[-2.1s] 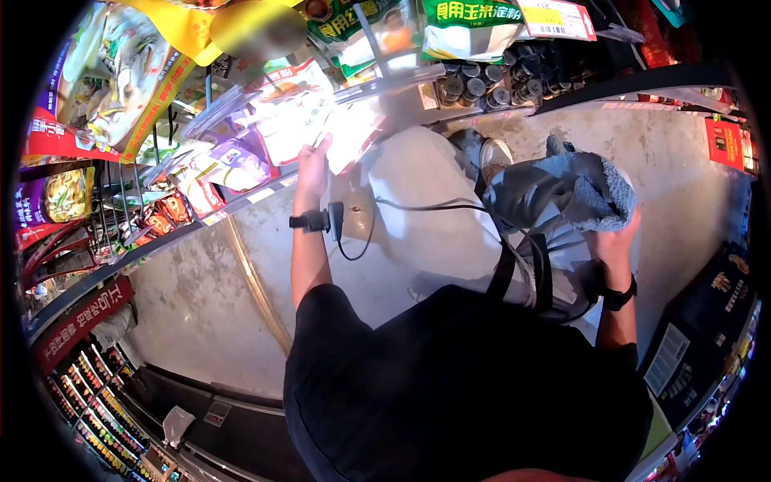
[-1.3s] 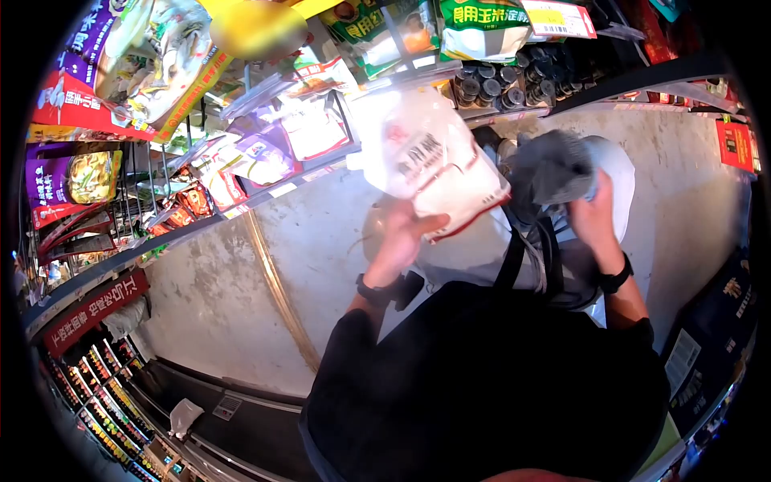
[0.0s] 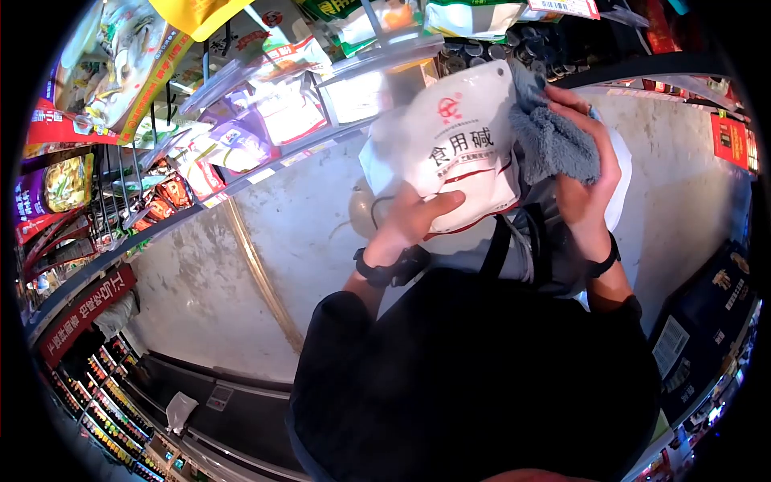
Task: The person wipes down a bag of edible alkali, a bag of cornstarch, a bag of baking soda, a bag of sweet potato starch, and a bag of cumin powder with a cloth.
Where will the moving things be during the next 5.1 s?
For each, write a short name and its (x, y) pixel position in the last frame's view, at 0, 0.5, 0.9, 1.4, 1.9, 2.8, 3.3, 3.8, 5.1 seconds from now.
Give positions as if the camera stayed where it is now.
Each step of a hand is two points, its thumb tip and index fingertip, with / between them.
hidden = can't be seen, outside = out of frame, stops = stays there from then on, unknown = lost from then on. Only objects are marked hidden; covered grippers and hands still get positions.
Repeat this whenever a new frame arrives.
gray-blue cleaning cloth: (554, 139) (505, 159) (520, 168) (514, 174) (560, 121) (533, 146) (523, 128) (520, 140) (568, 129)
white and red edible alkali pouch: (458, 147) (463, 184) (465, 194) (463, 199) (472, 185) (460, 170) (459, 176) (448, 173) (429, 169)
left hand: (460, 196)/(459, 155) (472, 217)/(475, 188) (462, 224)/(465, 194) (463, 224)/(464, 200) (466, 220)/(463, 185) (460, 213)/(453, 169) (453, 215)/(449, 177) (443, 200)/(438, 177) (430, 199)/(420, 170)
right hand: (558, 145)/(554, 106) (510, 163)/(499, 135) (517, 167)/(502, 146) (519, 177)/(498, 146) (544, 128)/(542, 107) (529, 142)/(546, 99) (516, 136)/(513, 100) (516, 149)/(511, 121) (577, 111)/(555, 85)

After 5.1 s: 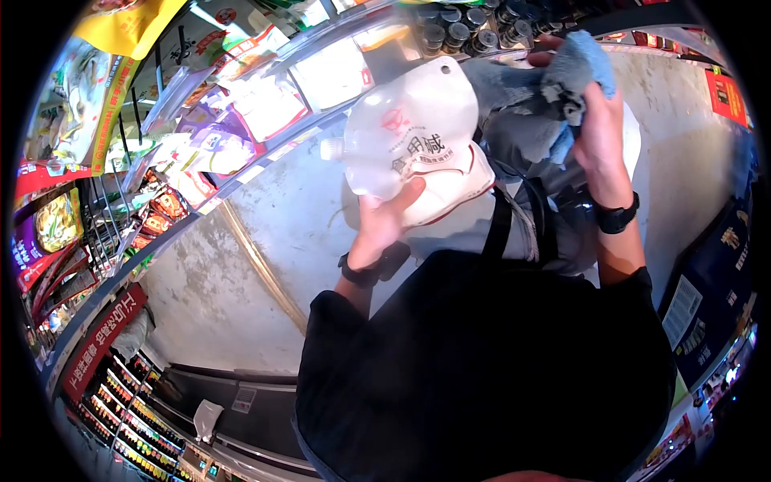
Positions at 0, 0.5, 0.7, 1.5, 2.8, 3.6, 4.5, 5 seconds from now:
gray-blue cleaning cloth: (564, 84) (575, 114) (582, 113) (641, 135) (658, 149) (637, 138) (458, 163) (454, 139)
white and red edible alkali pouch: (416, 145) (318, 132) (303, 121) (335, 61) (322, 74) stops
white and yellow cornstarch pouch: (388, 51) (388, 51) (388, 51) (388, 51) (393, 40) (406, 112) (424, 120) (418, 110)
left hand: (418, 178)/(404, 147) (317, 151)/(315, 136) (305, 132)/(303, 122) (322, 60)/(304, 55) (383, 23)/(362, 28) (380, 144)/(385, 118) (393, 142)/(407, 124) (391, 142)/(397, 120)
right hand: (571, 64)/(543, 37) (615, 77)/(530, 40) (616, 83)/(537, 53) (671, 124)/(653, 104) (677, 142)/(664, 125) (668, 127)/(652, 105) (469, 173)/(454, 116) (461, 145)/(445, 76)

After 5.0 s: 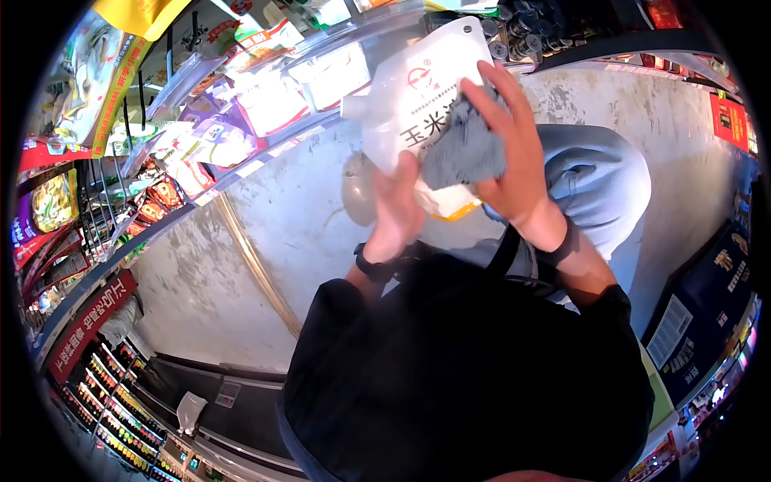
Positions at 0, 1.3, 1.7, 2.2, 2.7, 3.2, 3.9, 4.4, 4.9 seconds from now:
gray-blue cleaning cloth: (464, 151) (431, 199) (447, 192) (446, 167) (403, 182) (396, 191) (482, 149) (433, 293) (412, 264)
white and yellow cornstarch pouch: (428, 118) hidden hidden hidden hidden hidden hidden (374, 180) (369, 150)
right hand: (469, 157)/(461, 88) (431, 226)/(381, 192) (461, 215)/(409, 165) (453, 182)/(406, 133) (419, 183)/(370, 127) (417, 206)/(347, 154) (467, 163)/(466, 102) (435, 276)/(411, 277) (403, 282)/(377, 227)

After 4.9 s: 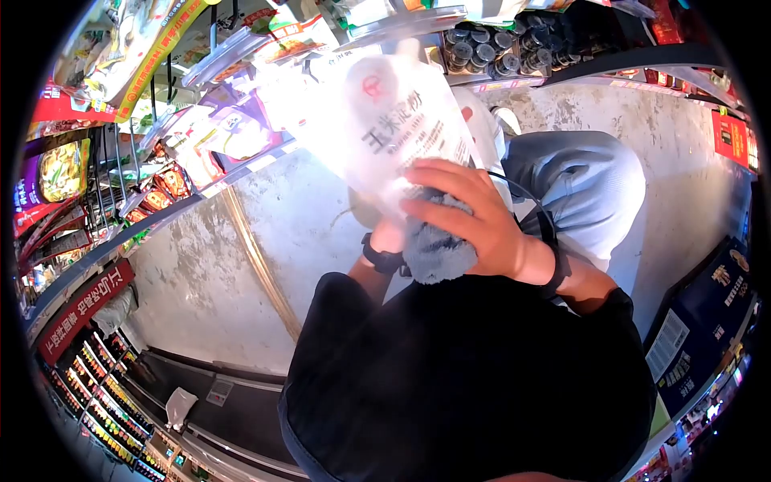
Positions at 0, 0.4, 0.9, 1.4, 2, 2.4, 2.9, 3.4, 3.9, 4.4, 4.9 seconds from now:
gray-blue cleaning cloth: (438, 241) (471, 152) (450, 180) (470, 210) (482, 181) (485, 128) (448, 150) (444, 160) (442, 182) (443, 137) (538, 125)
white and yellow cornstarch pouch: (398, 139) (406, 169) (406, 155) (399, 177) (411, 186) (436, 179) (386, 153) (383, 149) (370, 135) (378, 153) (359, 109)
left hand: (380, 150)/(428, 119) (402, 158)/(440, 129) (416, 159)/(446, 129) (449, 120)/(468, 86) (456, 189)/(460, 162) (467, 182)/(458, 159) (400, 166)/(433, 142) (385, 184)/(418, 143) (412, 175)/(435, 143) (408, 192)/(432, 151) (374, 104)/(371, 94)
right hand: (429, 260)/(408, 203) (465, 167)/(457, 117) (447, 195)/(430, 115) (462, 234)/(470, 139) (480, 191)/(482, 110) (482, 147)/(487, 92) (456, 171)/(445, 111) (453, 165)/(430, 110) (445, 205)/(426, 141) (442, 156)/(425, 92) (548, 144)/(544, 90)

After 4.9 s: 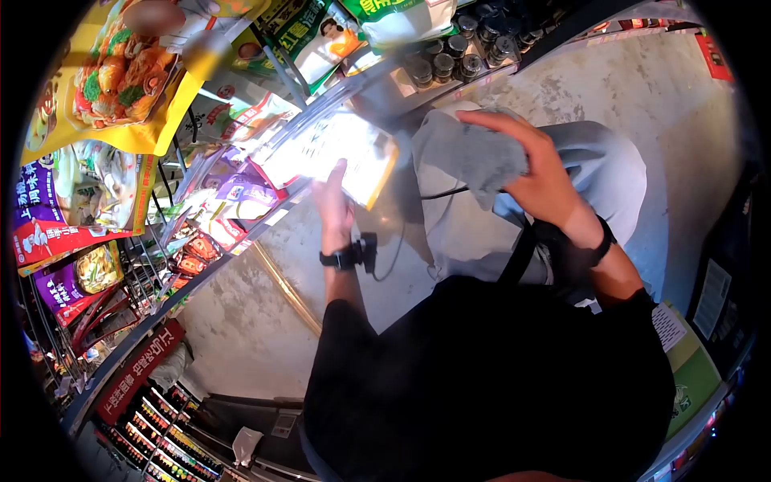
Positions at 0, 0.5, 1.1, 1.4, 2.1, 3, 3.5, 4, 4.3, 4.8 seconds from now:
gray-blue cleaning cloth: (472, 154) (568, 158) (661, 230) (643, 206) (556, 181) (391, 225) (400, 220) (356, 273) (367, 282) (363, 290)
white and yellow cornstarch pouch: (341, 157) (380, 82) (380, 69) (375, 82) stops
purple and white baking soda bag: (245, 193) (245, 193) (245, 193) (245, 193) (245, 193) (234, 202) (240, 217) (270, 242) (278, 256) (295, 265)
left hand: (342, 159)/(339, 148) (356, 65)/(358, 58) (370, 62)/(350, 52) (385, 112)/(383, 103) (277, 191)/(271, 182) (249, 223)/(245, 215) (242, 241)/(242, 239) (297, 316)/(291, 285) (306, 325)/(300, 298) (300, 311)/(301, 285)
right hand: (491, 168)/(468, 116) (554, 159)/(547, 102) (657, 216)/(668, 165) (644, 190)/(642, 149) (553, 186)/(532, 149) (388, 229)/(376, 198) (400, 221)/(385, 194) (345, 278)/(336, 238) (359, 289)/(345, 248) (360, 297)/(341, 261)

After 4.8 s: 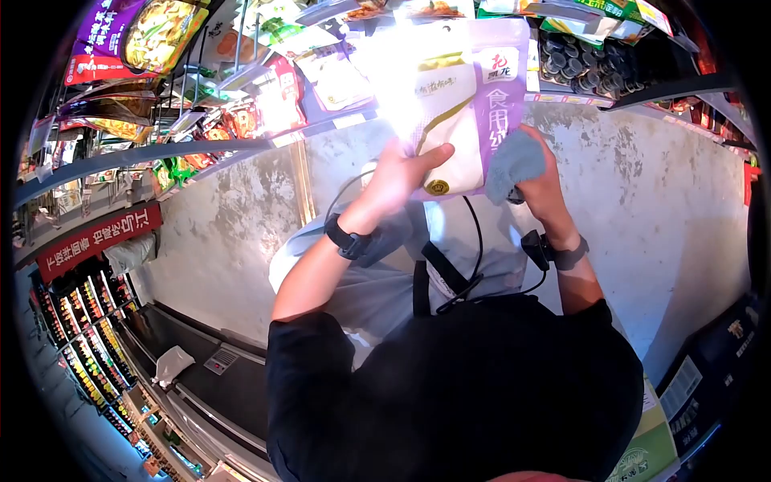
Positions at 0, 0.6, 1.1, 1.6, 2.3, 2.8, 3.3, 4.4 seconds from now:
gray-blue cleaning cloth: (514, 165) (478, 165) (441, 189) (443, 157) (483, 139) (459, 147) (447, 186) (452, 190)
purple and white baking soda bag: (455, 108) (452, 137) (430, 135) (415, 129) (449, 120) (447, 130) (442, 124) (411, 112)
left hand: (451, 147)/(453, 129) (437, 154)/(458, 154) (433, 170)/(453, 150) (384, 139)/(433, 127) (419, 137)/(472, 133) (419, 135)/(473, 139) (407, 136)/(462, 136) (374, 126)/(437, 108)
right hand: (507, 172)/(509, 126) (475, 176)/(475, 125) (419, 187)/(423, 141) (448, 163)/(436, 119) (479, 135)/(481, 88) (443, 149)/(448, 87) (432, 199)/(423, 132) (434, 213)/(433, 148)

